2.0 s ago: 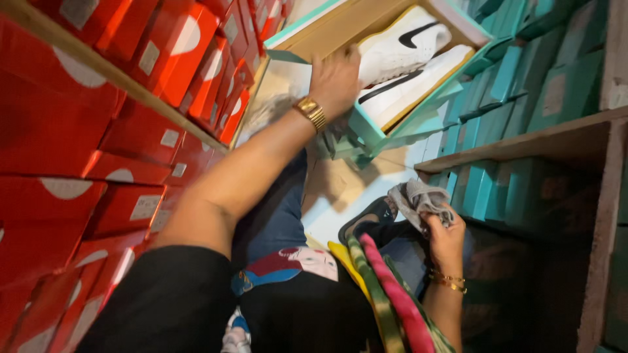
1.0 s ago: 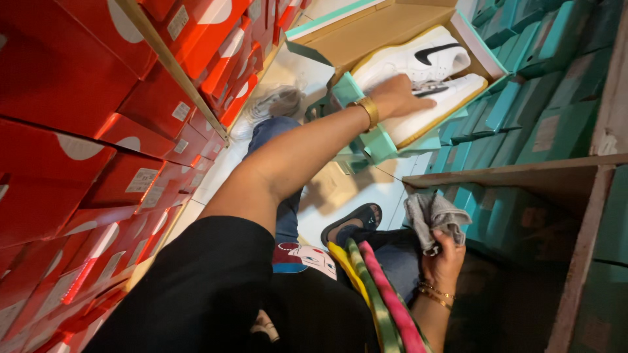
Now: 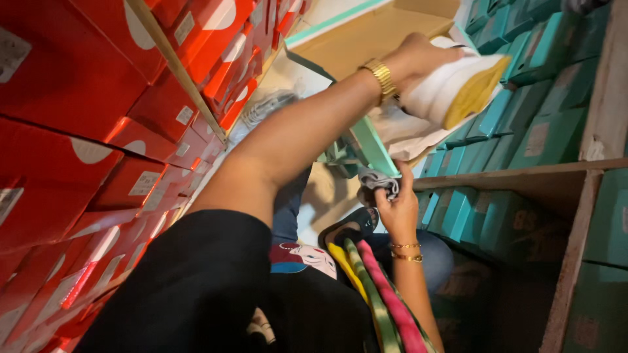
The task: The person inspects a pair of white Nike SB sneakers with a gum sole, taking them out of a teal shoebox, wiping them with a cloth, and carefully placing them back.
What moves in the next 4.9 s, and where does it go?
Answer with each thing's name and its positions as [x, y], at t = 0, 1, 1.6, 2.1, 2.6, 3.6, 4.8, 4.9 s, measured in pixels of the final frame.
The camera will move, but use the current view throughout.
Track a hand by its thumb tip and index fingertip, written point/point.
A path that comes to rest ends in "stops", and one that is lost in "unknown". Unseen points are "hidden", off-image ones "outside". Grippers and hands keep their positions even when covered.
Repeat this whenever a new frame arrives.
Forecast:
white sneaker with black swoosh and red tag: [455, 88] [292, 162] [290, 160] [293, 159] [298, 160] [248, 114] [373, 126] [387, 113]
grey cloth: [379, 184] [307, 198] [346, 162] [397, 136] [396, 154] [333, 154] [487, 182] [499, 190]
left hand: [470, 56]/[445, 66] [270, 167]/[273, 160] [262, 163]/[264, 158] [269, 161]/[261, 152] [338, 187]/[351, 137] [260, 148]/[226, 74] [294, 91]/[321, 76] [298, 80]/[325, 67]
right hand: [384, 195]/[397, 168] [316, 202]/[307, 201] [360, 181]/[343, 172] [401, 153]/[397, 143] [400, 183]/[398, 148] [341, 170]/[339, 148] [441, 204]/[497, 185] [463, 214]/[503, 201]

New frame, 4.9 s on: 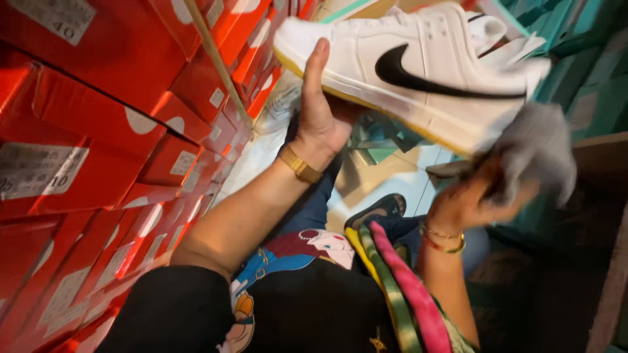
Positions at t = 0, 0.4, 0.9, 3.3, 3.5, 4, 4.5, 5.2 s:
white sneaker with black swoosh and red tag: [412, 78] [403, 79] [386, 150] [622, 55] [615, 48] [481, 74] [473, 78] [455, 88]
white sneaker with black swoosh and gum sole: [481, 31] [481, 31] [481, 31] [481, 31] [481, 31] [481, 31] outside [430, 26]
grey cloth: [535, 152] [508, 145] [422, 92] hidden hidden hidden hidden hidden
left hand: [323, 51]/[348, 39] [314, 52]/[348, 38] [346, 81]/[382, 86] outside outside [496, 99]/[500, 37] [469, 62]/[471, 46] [422, 70]/[418, 51]
right hand: [496, 179]/[539, 164] [488, 155]/[496, 146] [412, 125]/[422, 107] outside outside [470, 130]/[478, 124] [488, 77]/[526, 72] [448, 82]/[492, 74]

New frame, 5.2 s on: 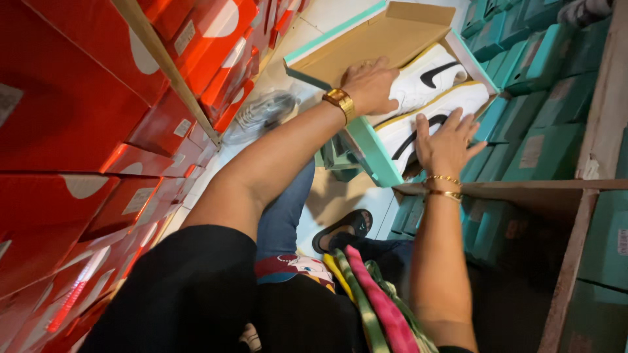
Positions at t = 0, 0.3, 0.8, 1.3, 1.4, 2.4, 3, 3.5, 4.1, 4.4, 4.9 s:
white sneaker with black swoosh and red tag: [430, 126] [434, 122] [436, 141] [427, 134] [425, 131] [441, 117] [439, 117] [438, 115] [439, 113] [445, 114] [435, 122]
white sneaker with black swoosh and gum sole: [417, 83] [428, 78] [424, 95] [423, 91] [422, 89] [413, 88] stops
left hand: [401, 108]/[397, 86] [407, 106]/[402, 82] [392, 144]/[389, 106] [389, 145]/[384, 103] [390, 145]/[385, 103] [474, 143]/[468, 142] [447, 152]/[458, 143] [450, 148]/[451, 146] [446, 166]/[446, 152] [431, 167]/[455, 148] [334, 65]/[309, 73]
right hand: [424, 121]/[463, 115] [428, 119]/[463, 111] [465, 169]/[471, 159] [432, 160]/[440, 152] [430, 158]/[437, 152] [448, 169]/[458, 149] [441, 163]/[457, 160] [445, 162]/[448, 163] [447, 170]/[451, 173] [437, 176]/[439, 180] [463, 176]/[470, 168]

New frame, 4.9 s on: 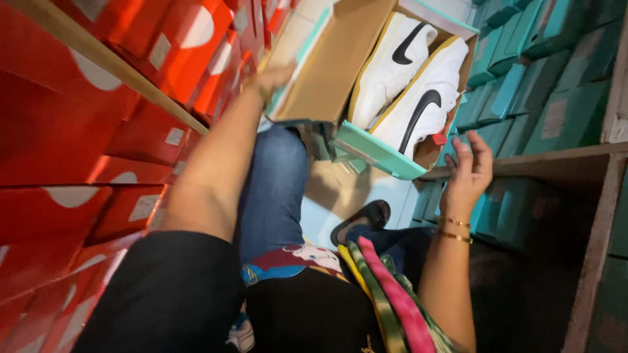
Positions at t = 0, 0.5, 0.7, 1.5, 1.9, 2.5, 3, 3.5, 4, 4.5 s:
teal Nike SB shoebox: [402, 90] [427, 79] [436, 90] [417, 99] [425, 90] [417, 115] [437, 79] [404, 93] [402, 120] [415, 146]
left hand: [312, 57]/[293, 70] [384, 37]/[404, 18] [421, 135]/[419, 91] [393, 37]/[360, 34] [388, 27]/[387, 6] [417, 33]/[417, 26] [409, 1]/[360, 16] [383, 13]/[383, 7] [378, 62]/[352, 65] [386, 84]/[356, 86]
right hand: [459, 152]/[466, 143] [483, 159]/[476, 145] [469, 179]/[480, 169] [487, 152]/[500, 141] [524, 133]/[513, 135] [504, 136]/[508, 127] [549, 99]/[584, 90] [492, 91]/[483, 101] [466, 196]/[466, 190] [462, 185]/[457, 176]

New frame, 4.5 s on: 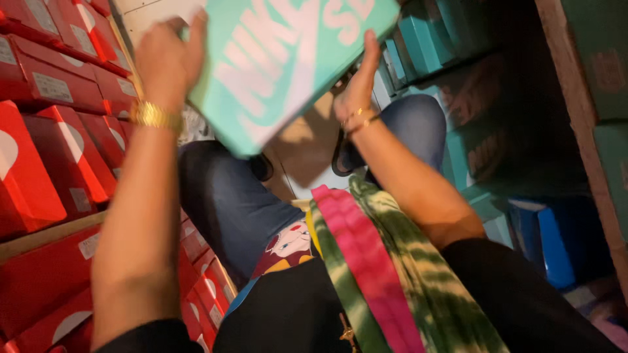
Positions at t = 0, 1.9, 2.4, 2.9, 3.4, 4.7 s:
teal Nike SB shoebox: [289, 54] [465, 89] [455, 100] stops
teal Nike SB shoebox: outside outside outside [253, 18] [244, 39] [219, 33]
left hand: [207, 19]/[193, 46] [222, 85]/[244, 85] [223, 79]/[223, 74] [274, 101]/[229, 39] [238, 20]/[217, 11] [265, 67]/[256, 44]
right hand: [368, 47]/[365, 37] [492, 138]/[494, 123] [476, 97]/[481, 95] [334, 76]/[339, 64] [295, 67]/[298, 42] [235, 3]/outside

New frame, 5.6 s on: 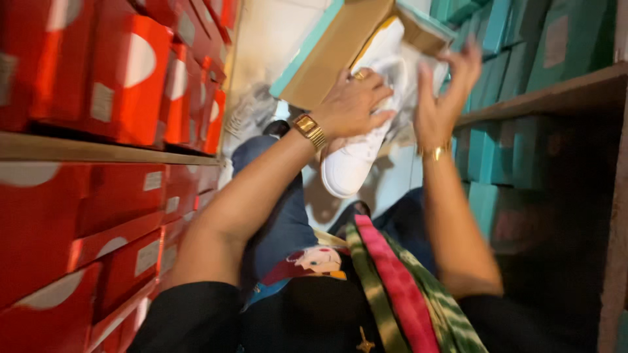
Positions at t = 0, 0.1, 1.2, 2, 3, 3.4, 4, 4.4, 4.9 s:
grey cloth: hidden hidden hidden hidden [490, 98] [545, 119] [592, 94] [429, 177] outside
white sneaker with black swoosh and gum sole: [363, 132] [367, 135] [414, 171] [391, 123] [422, 114] [397, 101] [398, 120] [382, 125] [432, 145]
left hand: [402, 123]/[396, 104] [406, 129]/[394, 104] [387, 179]/[389, 174] [383, 149]/[373, 136] [403, 149]/[402, 117] [388, 130]/[388, 103] [379, 162]/[379, 126] [377, 165]/[369, 129] [401, 197]/[380, 180]
right hand: [426, 79]/[435, 76] [412, 138]/[421, 130] [472, 191]/[479, 154] [548, 158]/[546, 152] [500, 130]/[535, 89] [507, 161]/[497, 154] [583, 126]/[614, 102] [457, 188]/[456, 154] outside

